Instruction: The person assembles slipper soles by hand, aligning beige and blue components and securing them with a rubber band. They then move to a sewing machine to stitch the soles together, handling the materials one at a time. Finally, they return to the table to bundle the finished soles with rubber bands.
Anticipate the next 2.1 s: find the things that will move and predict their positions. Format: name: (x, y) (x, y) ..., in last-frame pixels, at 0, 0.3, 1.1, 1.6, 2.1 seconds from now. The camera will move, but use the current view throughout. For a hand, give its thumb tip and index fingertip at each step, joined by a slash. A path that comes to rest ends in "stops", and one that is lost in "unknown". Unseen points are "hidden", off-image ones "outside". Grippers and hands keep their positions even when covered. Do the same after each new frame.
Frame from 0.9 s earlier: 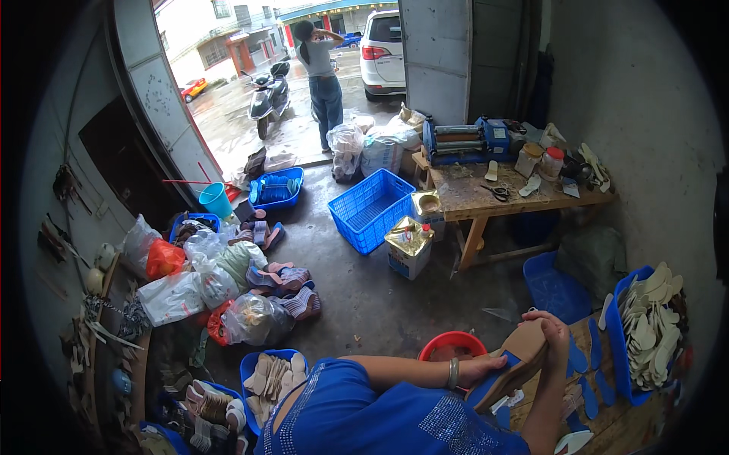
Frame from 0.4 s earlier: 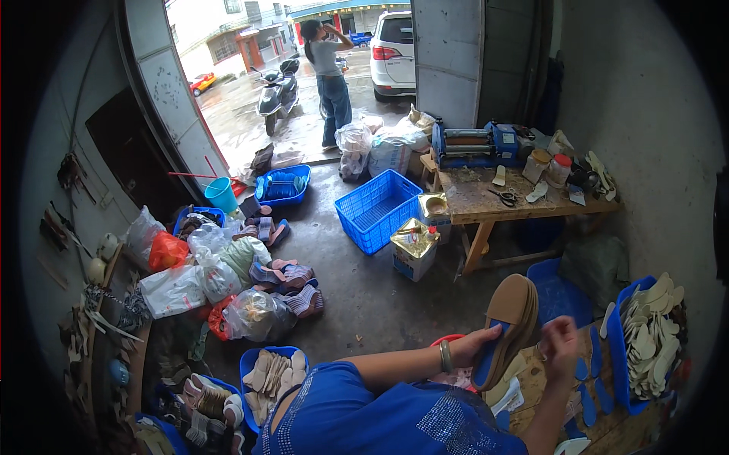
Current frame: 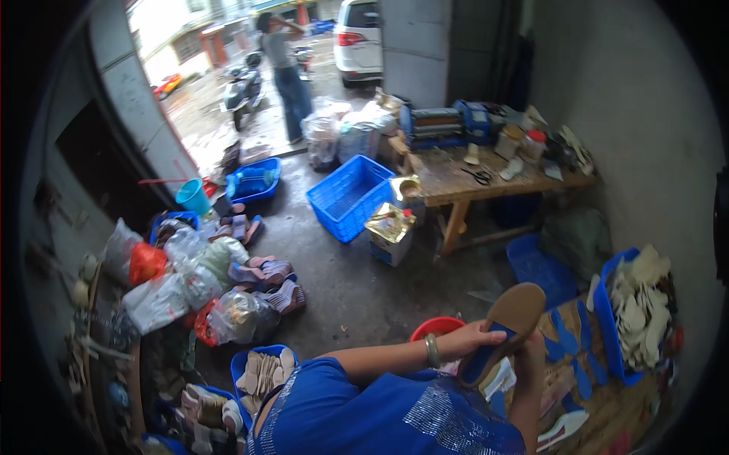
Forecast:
stack of tan and blue slipper soles: (502, 333) (496, 325) (514, 299) (519, 284) (523, 288)
left hand: (501, 335)/(509, 328) (499, 332)/(503, 330) (502, 273)/(532, 298) (519, 277)/(525, 282) (527, 310)/(527, 297)
right hand: (513, 334)/(512, 322) (514, 330)/(512, 322) (565, 339)/(561, 331) (533, 370)/(529, 357) (520, 375)/(518, 360)

